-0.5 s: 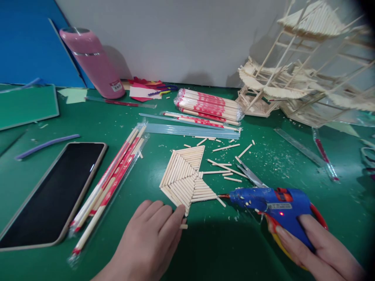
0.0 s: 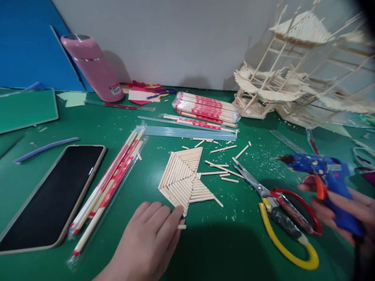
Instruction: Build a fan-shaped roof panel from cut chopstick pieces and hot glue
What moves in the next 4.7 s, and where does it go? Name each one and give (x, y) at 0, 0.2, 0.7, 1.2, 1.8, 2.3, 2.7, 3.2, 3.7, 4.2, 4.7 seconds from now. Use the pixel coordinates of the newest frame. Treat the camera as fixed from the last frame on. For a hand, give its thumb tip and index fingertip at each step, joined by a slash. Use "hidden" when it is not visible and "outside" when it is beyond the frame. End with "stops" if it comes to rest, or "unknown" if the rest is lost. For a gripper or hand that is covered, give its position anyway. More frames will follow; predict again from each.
short cut chopstick piece: (180, 227) (180, 220) (191, 230) (193, 216) (200, 203) (198, 204) (198, 204) (197, 204) (197, 203) (204, 201) (203, 201)
left hand: (176, 222)/(186, 212) (177, 222)/(186, 203) (182, 234)/(194, 212) (177, 228)/(189, 208) (182, 214)/(188, 209) (181, 214)/(188, 210) (180, 214)/(187, 209) (181, 214)/(188, 209) (180, 214)/(189, 209) (179, 214)/(190, 204) (180, 216)/(191, 205)

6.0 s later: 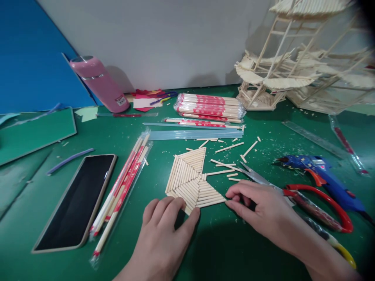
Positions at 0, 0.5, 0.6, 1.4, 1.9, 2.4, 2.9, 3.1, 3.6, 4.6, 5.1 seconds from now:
longer cut chopstick piece: (229, 167) (229, 167) (229, 167) (229, 167) (229, 167) (229, 167) (226, 162) (221, 159) (231, 226) (216, 233) (211, 225)
left hand: (188, 216)/(198, 209) (187, 217)/(198, 210) (186, 216)/(198, 210) (187, 222)/(195, 205) (174, 218)/(184, 222) (204, 182)/(212, 178) (214, 160)/(215, 167) (206, 151)/(207, 160) (202, 237)/(204, 255) (189, 246)/(199, 247) (179, 236)/(188, 236)
right hand: (230, 201)/(230, 203) (229, 200)/(229, 207) (229, 200)/(230, 208) (245, 192)/(239, 195) (289, 194)/(285, 180) (293, 216)/(288, 186) (296, 212)/(301, 187) (293, 211)/(297, 189) (268, 240)/(255, 210) (245, 234)/(235, 231) (238, 224)/(227, 211)

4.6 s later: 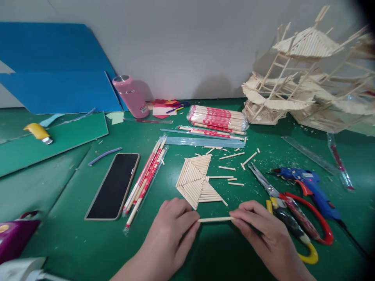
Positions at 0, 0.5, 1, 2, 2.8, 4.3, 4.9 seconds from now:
longer cut chopstick piece: (216, 219) (212, 214) (208, 218) (216, 222) (213, 201) (212, 204) (211, 205)
left hand: (196, 224)/(203, 226) (189, 218)/(195, 220) (201, 217)/(205, 225) (207, 219)/(208, 231) (194, 203)/(198, 210) (195, 208)/(197, 197) (196, 207)/(195, 200)
right hand: (237, 222)/(230, 218) (233, 216)/(225, 205) (219, 220)/(212, 218) (226, 228)/(213, 222) (232, 210)/(224, 205) (220, 207)/(212, 205) (220, 205)/(215, 206)

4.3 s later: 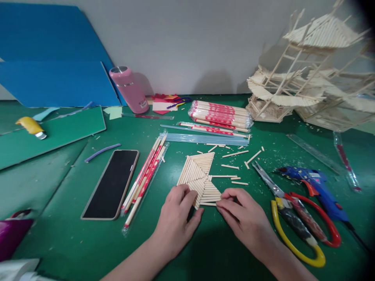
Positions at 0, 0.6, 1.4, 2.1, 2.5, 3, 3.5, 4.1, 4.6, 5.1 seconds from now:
right hand: (224, 207)/(215, 205) (224, 205)/(218, 206) (223, 205)/(218, 205) (234, 210)/(225, 192) (237, 203)/(231, 202) (236, 203)/(229, 202) unknown

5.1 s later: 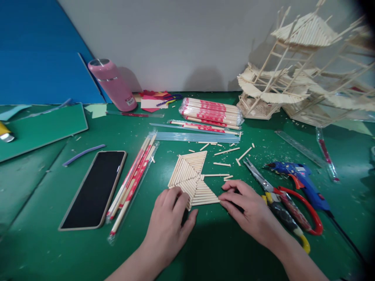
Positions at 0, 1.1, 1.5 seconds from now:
longer cut chopstick piece: (210, 202) (227, 216) (227, 223)
left hand: (192, 208)/(191, 200) (218, 221)/(226, 220) (222, 225)/(226, 229)
right hand: (226, 201)/(218, 200) (236, 218)/(226, 216) (236, 224)/(228, 225)

